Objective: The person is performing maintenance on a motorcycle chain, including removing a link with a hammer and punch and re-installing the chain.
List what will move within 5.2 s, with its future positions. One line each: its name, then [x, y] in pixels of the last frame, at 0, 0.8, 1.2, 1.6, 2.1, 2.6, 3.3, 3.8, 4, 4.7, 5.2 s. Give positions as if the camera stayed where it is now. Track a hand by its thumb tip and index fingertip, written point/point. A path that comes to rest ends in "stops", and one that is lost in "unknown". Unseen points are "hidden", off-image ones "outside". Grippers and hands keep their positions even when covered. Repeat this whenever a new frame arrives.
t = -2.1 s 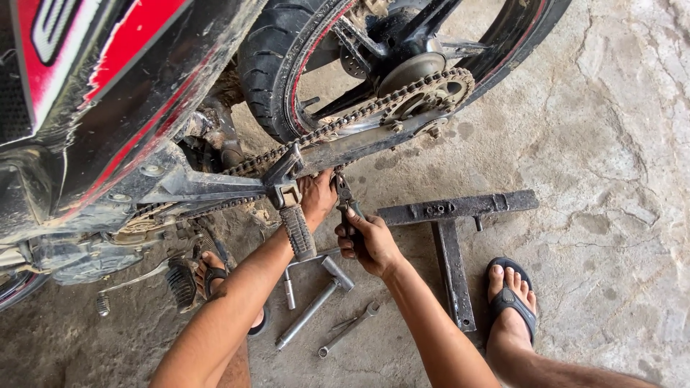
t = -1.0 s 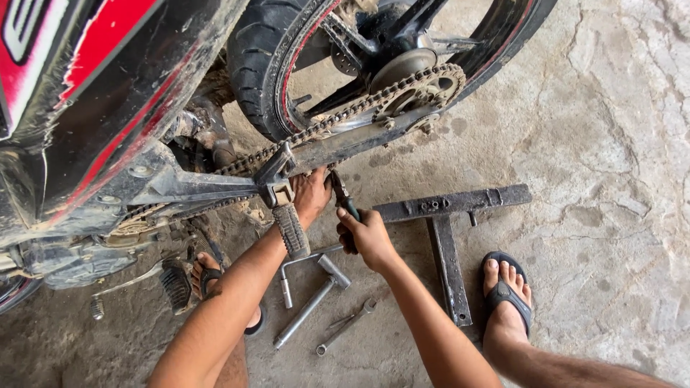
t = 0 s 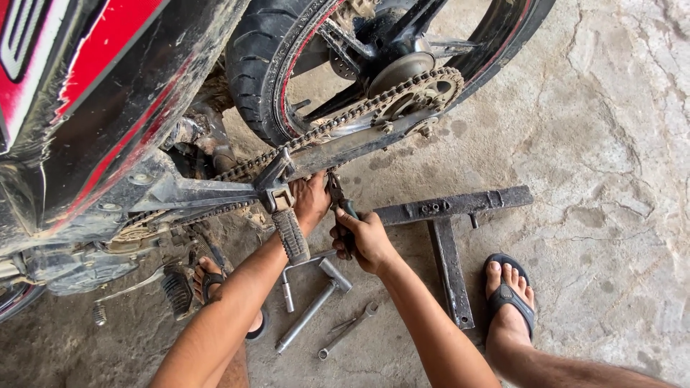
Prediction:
green-handled pliers: [340, 205] [336, 205] [347, 209] [359, 205] [348, 252] [348, 255] [362, 248] [351, 214] [355, 218] [341, 201] [357, 210]
motorcycle drive chain: [313, 134] [312, 135] [311, 134] [313, 135] [312, 135] [310, 135] [313, 135] [321, 138] [323, 139] stops
left hand: [327, 194]/[325, 178] [321, 192]/[326, 179] [330, 186]/[323, 178] [337, 178]/[332, 167] [339, 173]/[338, 169] [331, 194]/[336, 191] [332, 181]/[321, 175] [317, 199]/[303, 201] [319, 201]/[305, 202] [314, 198]/[302, 198] [313, 198]/[305, 197]
right hand: [338, 206]/[343, 229] [346, 202]/[351, 222] [339, 217]/[339, 236] [355, 224]/[367, 236] [343, 261]/[356, 266] [341, 267]/[362, 256] [345, 244]/[348, 253] [340, 203]/[338, 211] [344, 200]/[338, 206] [331, 208]/[334, 219] [344, 205]/[338, 217]

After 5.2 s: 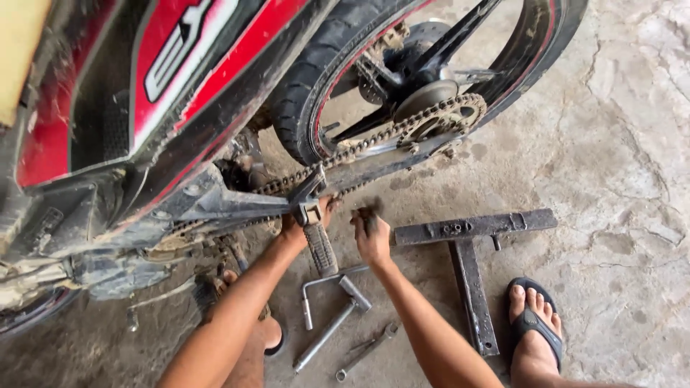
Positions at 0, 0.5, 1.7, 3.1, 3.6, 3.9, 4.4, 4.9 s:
green-handled pliers: [370, 219] [375, 229] [397, 182] [399, 187] [400, 198] [364, 232] [351, 275] [351, 275]
motorcycle drive chain: [343, 155] [345, 152] [345, 154] [337, 161] [333, 162] [325, 198] [322, 208] [323, 209]
left hand: [330, 206]/[323, 205] [324, 201]/[318, 201] [351, 199]/[345, 189] [329, 197]/[326, 198] [338, 224]/[339, 216] [339, 229]/[339, 223] [343, 234]/[337, 230] [326, 218]/[330, 210]
right hand: [358, 213]/[353, 225] [355, 220]/[351, 224] [366, 179]/[369, 186] [364, 182]/[368, 189] [371, 203]/[374, 214] [352, 242]/[362, 252] [340, 229]/[343, 229] [338, 228]/[341, 227]

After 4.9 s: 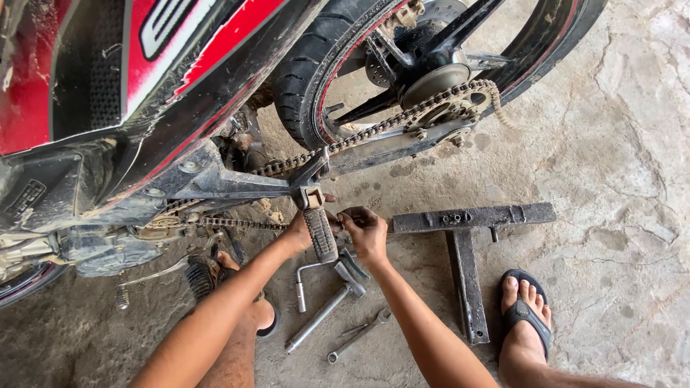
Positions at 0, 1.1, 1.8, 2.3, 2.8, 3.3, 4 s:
motorcycle drive chain: [326, 194] [322, 197] [319, 204] [304, 213] [298, 217] [296, 218] [295, 226]
left hand: [329, 205]/[333, 196] [345, 222]/[342, 201] [337, 212]/[336, 201] [333, 226]/[332, 211] [332, 231]/[332, 216] [332, 235]/[331, 218] [335, 240]/[336, 227]
right hand: [341, 215]/[343, 214] [346, 216]/[350, 214] [341, 213]/[344, 216] [341, 236]/[347, 217] [378, 253]/[381, 229] [351, 233]/[353, 211] [350, 219]/[348, 222]

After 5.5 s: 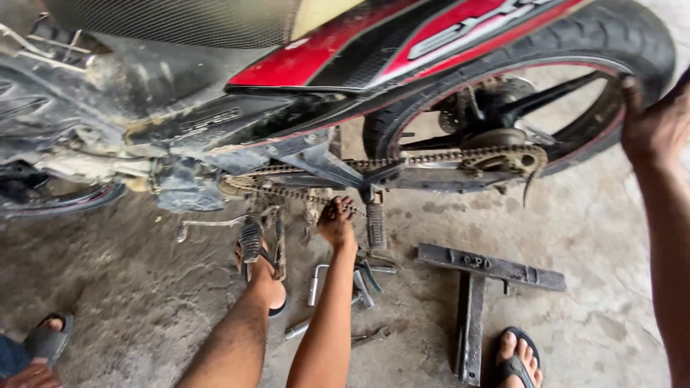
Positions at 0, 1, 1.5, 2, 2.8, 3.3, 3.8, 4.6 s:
motorcycle drive chain: [313, 198] [338, 201] [350, 200] [352, 208] [345, 208] [344, 207] [354, 209] [354, 216]
left hand: [337, 200]/[343, 198] [378, 212]/[383, 212] [415, 215]/[420, 215] [436, 230]/[440, 231] [458, 250]/[453, 256] [473, 256]/[457, 259] [470, 264]/[471, 271] [457, 239]/[461, 244]
right hand: [627, 82]/[684, 65] [584, 66]/[655, 18] [503, 77]/[544, 16] [562, 71]/[658, 8] [577, 70]/[652, 10] [518, 64]/outside [492, 144]/[502, 133] [508, 131]/[508, 121]

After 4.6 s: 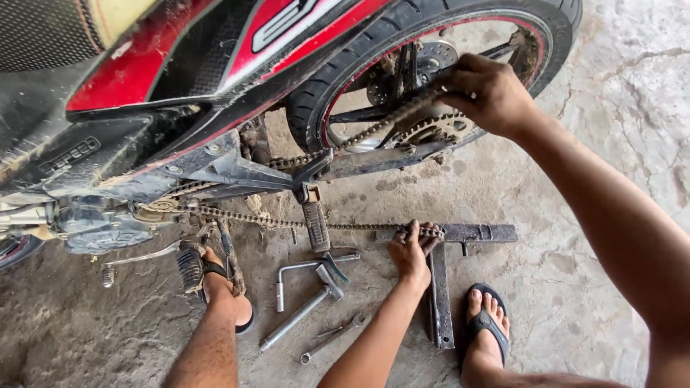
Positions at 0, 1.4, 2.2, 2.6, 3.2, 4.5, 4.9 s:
motorcycle drive chain: [296, 224] [320, 217] [314, 207] [319, 204] [314, 207] [312, 203] [286, 205]
T-shaped black metal stand: [437, 248] [437, 248] [437, 248] [437, 248] [437, 248] [421, 231] [404, 241]
left hand: [413, 221]/[418, 224] [412, 206]/[399, 192] [397, 201]/[389, 197] [388, 173]/[380, 170] [381, 167]/[375, 169] [368, 173]/[366, 178] [373, 179]/[370, 183]
right hand: [432, 103]/[430, 92] [440, 212]/[442, 214] [491, 185]/[490, 182] [445, 200]/[440, 212] [413, 197]/[419, 204] [415, 234]/[415, 215] [390, 244]/[386, 228]

